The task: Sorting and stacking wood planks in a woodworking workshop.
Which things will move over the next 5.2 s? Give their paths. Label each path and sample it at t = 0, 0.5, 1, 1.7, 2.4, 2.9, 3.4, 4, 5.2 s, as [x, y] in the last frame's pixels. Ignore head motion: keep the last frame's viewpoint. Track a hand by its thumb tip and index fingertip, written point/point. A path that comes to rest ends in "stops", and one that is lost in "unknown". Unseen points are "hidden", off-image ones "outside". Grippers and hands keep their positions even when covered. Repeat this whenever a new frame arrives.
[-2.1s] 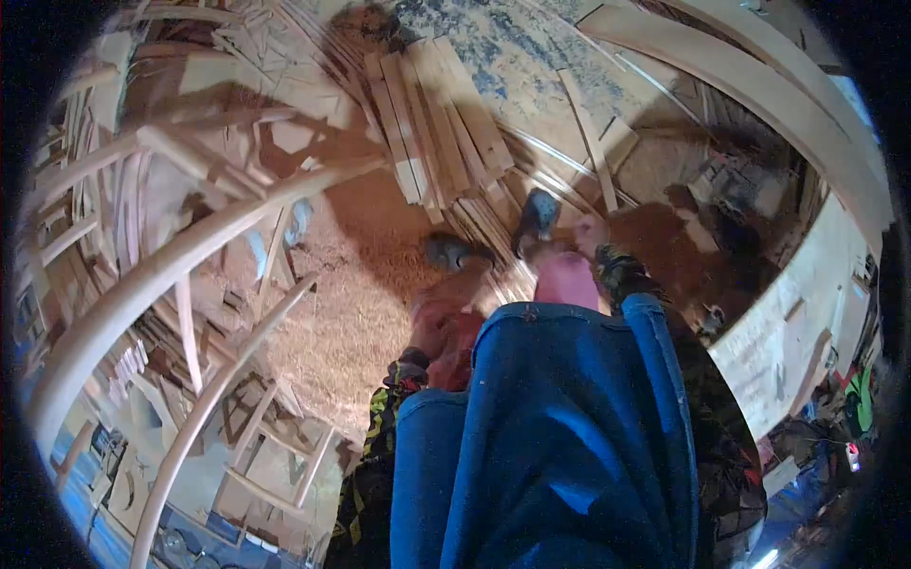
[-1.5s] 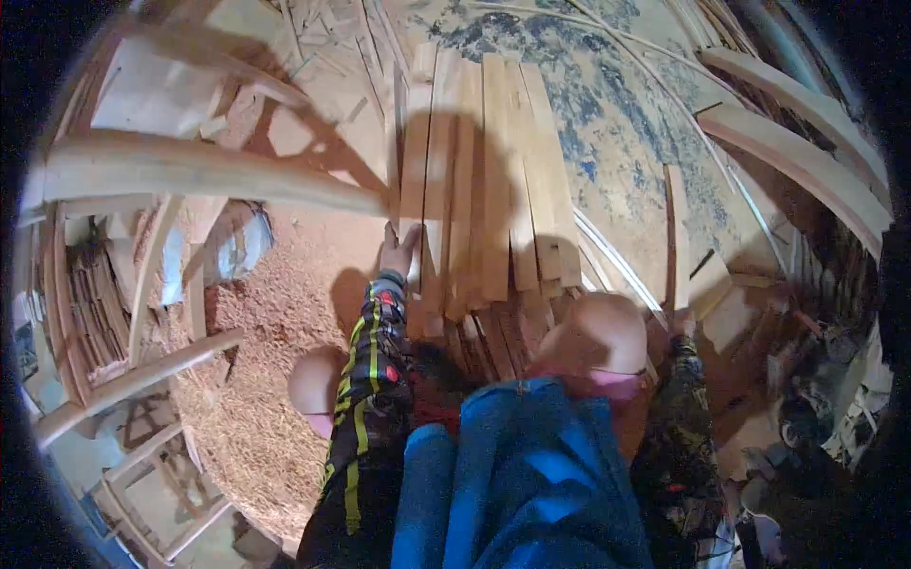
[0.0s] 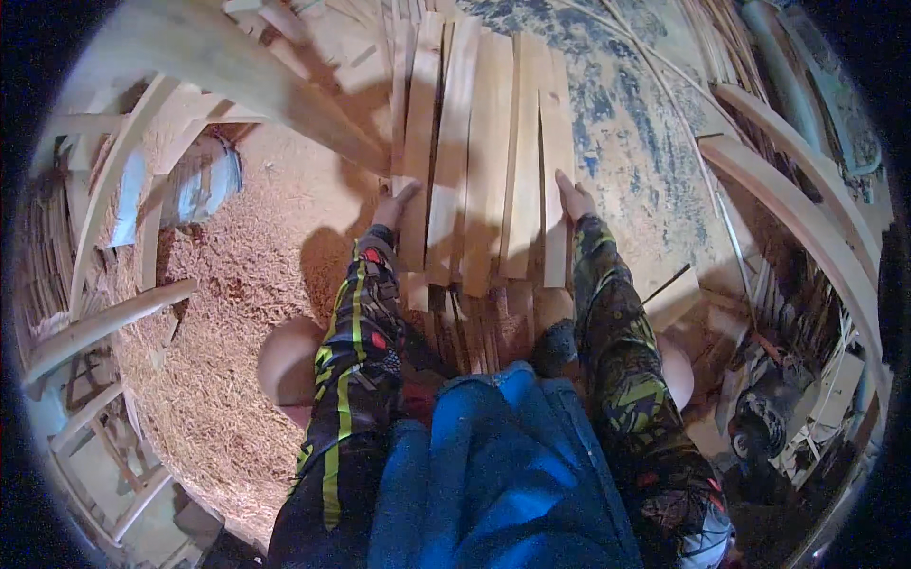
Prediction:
first bundle of pale wood planks: [481, 159] [499, 158] [515, 160] [492, 161] [479, 152] [478, 153] [466, 156] [487, 169] [540, 188]
single narrow wood plank: [557, 168] [567, 170] [577, 170] [565, 151] hidden hidden hidden hidden hidden
left hand: [414, 191]/[403, 188] [429, 168]/[432, 181] [495, 194]/[476, 181] [447, 164]/[439, 178] [405, 170]/[409, 164] [404, 174]/[421, 172] [418, 181]/[426, 180] [450, 184]/[465, 183] [524, 265]/[498, 192]
right hand: [555, 170]/[566, 187] [558, 179]/[557, 181] [569, 188]/[565, 188] [572, 157]/[560, 160] [557, 157]/[536, 157] [551, 152]/[536, 154] [532, 135]/[540, 152] [551, 167]/[535, 164] unknown

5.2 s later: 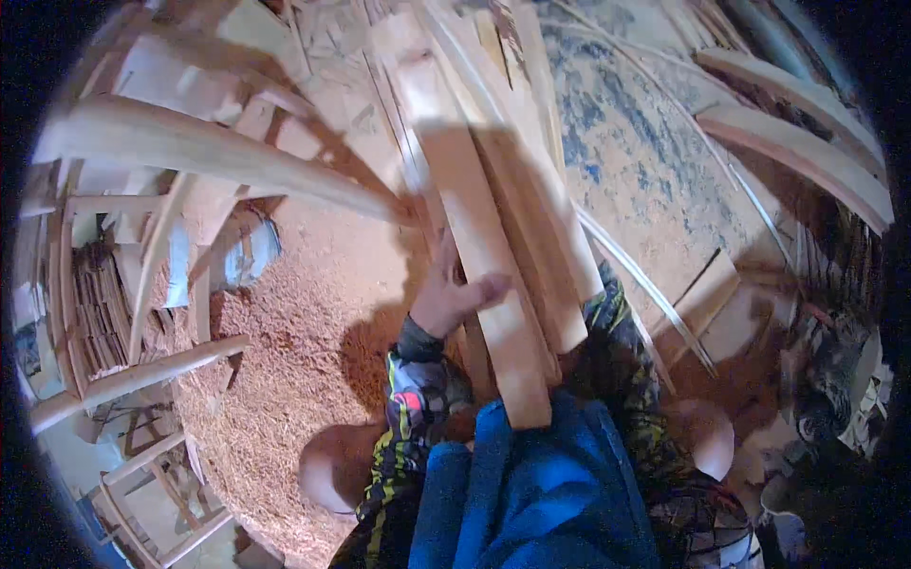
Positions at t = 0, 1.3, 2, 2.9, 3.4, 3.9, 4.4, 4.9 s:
first bundle of pale wood planks: [498, 206] hidden outside [767, 540] [774, 543] [778, 534] [776, 538] [773, 544]

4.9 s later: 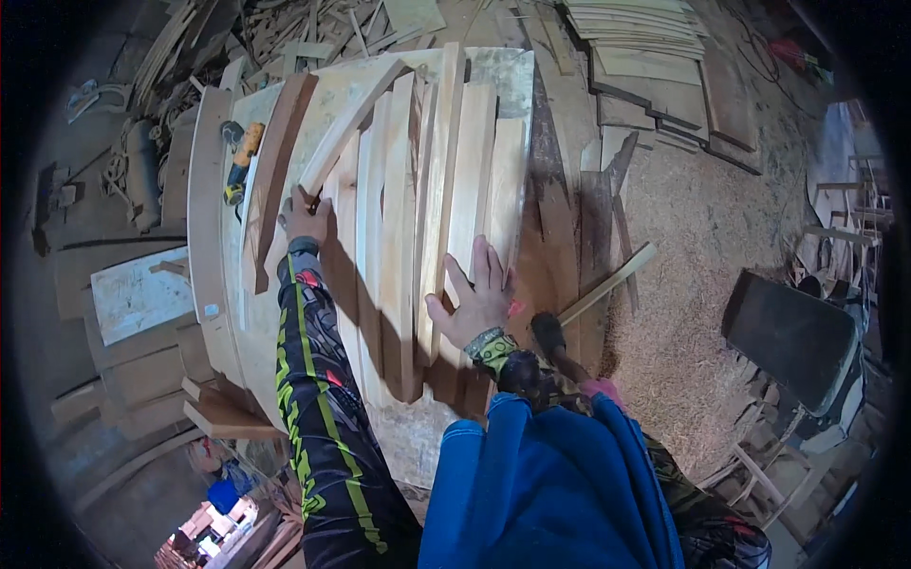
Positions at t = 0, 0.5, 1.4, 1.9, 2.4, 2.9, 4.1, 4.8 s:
second bundle of pale wood planks: hidden hidden hidden hidden [477, 487] [477, 487] [481, 460] [490, 465]
slightly curved pale wood plank: [344, 125] [349, 123] [351, 279] hidden hidden hidden hidden hidden
left hand: [329, 201]/[296, 183] [321, 200]/[303, 190] [442, 455]/[423, 435] [526, 508]/[515, 504] [525, 503]/[518, 495] [520, 526]/[517, 520] [504, 434]/[515, 436] [508, 440]/[517, 438]
right hand: [435, 301]/[453, 258] [440, 299]/[457, 258] [444, 274]/[469, 230] [514, 260]/[516, 240] [565, 384]/[567, 367] [501, 454]/[497, 440] [483, 442]/[481, 436] [488, 453]/[486, 447]

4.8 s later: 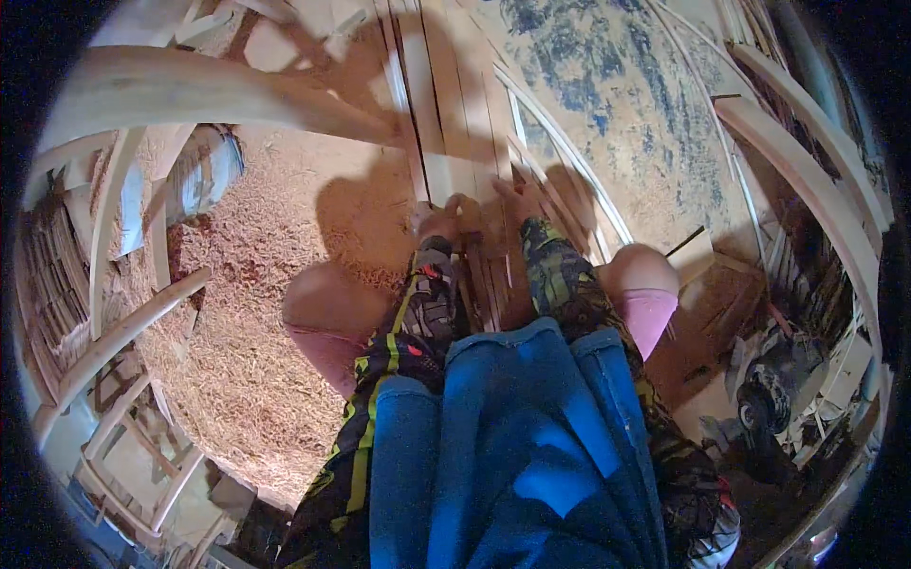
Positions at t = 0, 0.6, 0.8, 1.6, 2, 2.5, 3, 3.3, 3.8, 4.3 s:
second bundle of pale wood planks: [458, 128] [497, 137] [497, 121] hidden hidden hidden hidden outside outside outside
left hand: [460, 209]/[438, 205] [492, 172]/[491, 180] [501, 164]/[492, 155] outside unknown
right hand: [493, 179]/[499, 171] [520, 176]/[513, 175] [511, 181]/[514, 177] outside/[669, 547] unknown

